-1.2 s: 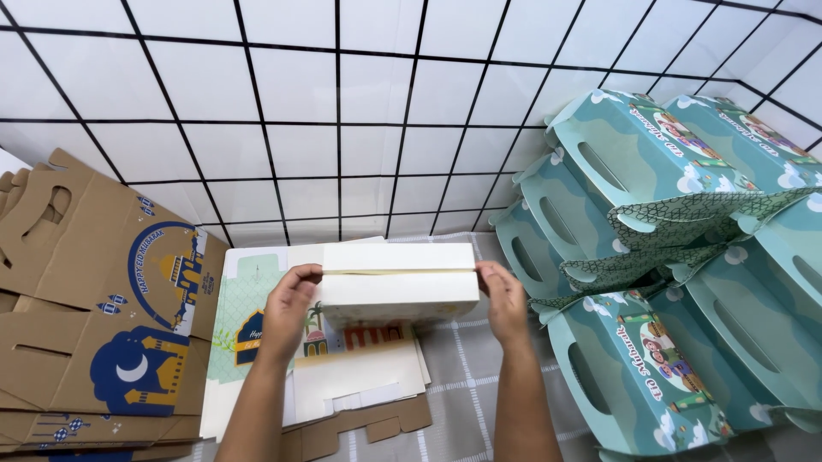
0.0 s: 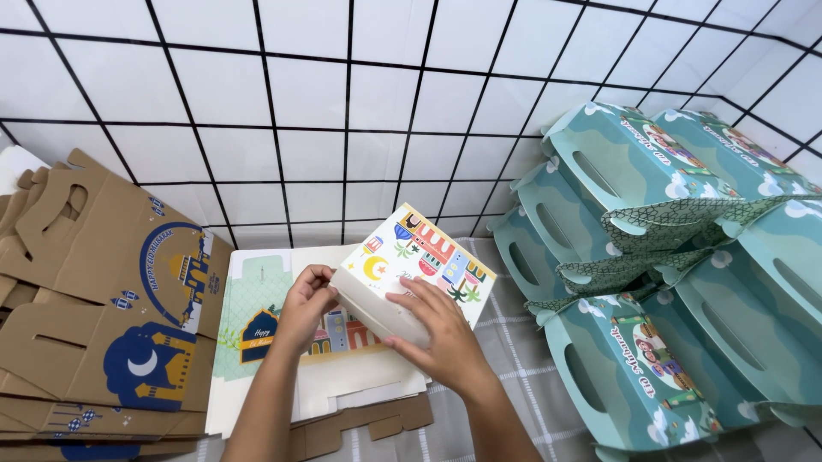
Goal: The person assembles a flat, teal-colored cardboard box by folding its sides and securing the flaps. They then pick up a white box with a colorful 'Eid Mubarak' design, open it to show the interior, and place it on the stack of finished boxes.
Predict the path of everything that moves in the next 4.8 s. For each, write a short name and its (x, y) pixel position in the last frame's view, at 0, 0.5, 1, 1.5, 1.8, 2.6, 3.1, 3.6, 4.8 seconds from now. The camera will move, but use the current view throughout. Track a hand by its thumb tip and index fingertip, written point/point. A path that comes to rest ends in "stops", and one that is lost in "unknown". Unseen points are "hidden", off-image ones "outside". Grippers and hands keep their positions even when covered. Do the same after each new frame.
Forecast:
assembled white Eid Mubarak box: (414, 273) (438, 298) (520, 350) (656, 360) (669, 350) stops
left hand: (334, 290)/(334, 281) (345, 295)/(343, 290) (424, 322)/(423, 313) (563, 314)/(561, 301) (535, 312)/(530, 286) (317, 302)/(316, 290) (325, 338)/(292, 312) (302, 347)/(265, 316) (289, 354)/(261, 325)
right hand: (386, 340)/(388, 298) (391, 395)/(389, 337) outside/(377, 446) outside/(461, 411) (525, 350)/(524, 322) (538, 335)/(532, 313) (432, 343)/(433, 316) (408, 334)/(413, 315) (413, 328)/(417, 321)

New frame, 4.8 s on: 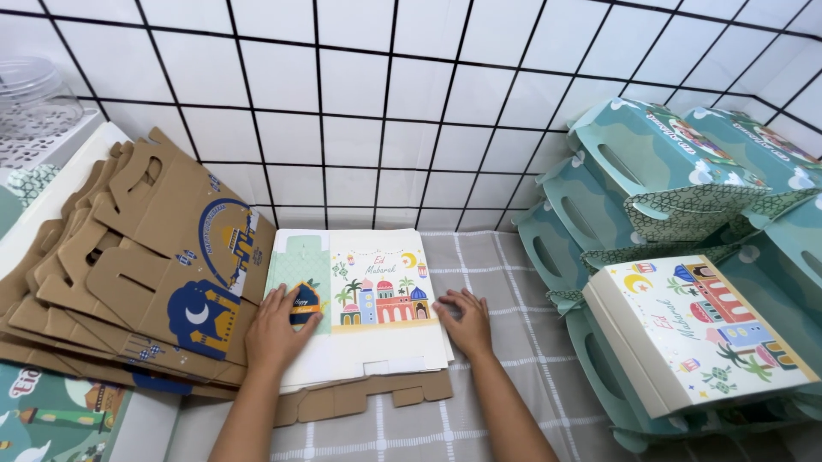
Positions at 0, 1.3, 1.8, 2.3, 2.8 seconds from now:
flat white Eid Mubarak box with mint side panel: (353, 308) (353, 308) (364, 301) (367, 285) (364, 296)
left hand: (321, 316)/(297, 291) (324, 311)/(291, 284) (306, 295)/(290, 279) (303, 296)/(294, 271) (297, 305)/(336, 299)
right hand: (435, 303)/(439, 300) (439, 300)/(439, 288) (440, 302)/(442, 289) (439, 300)/(440, 279) (428, 316)/(421, 290)

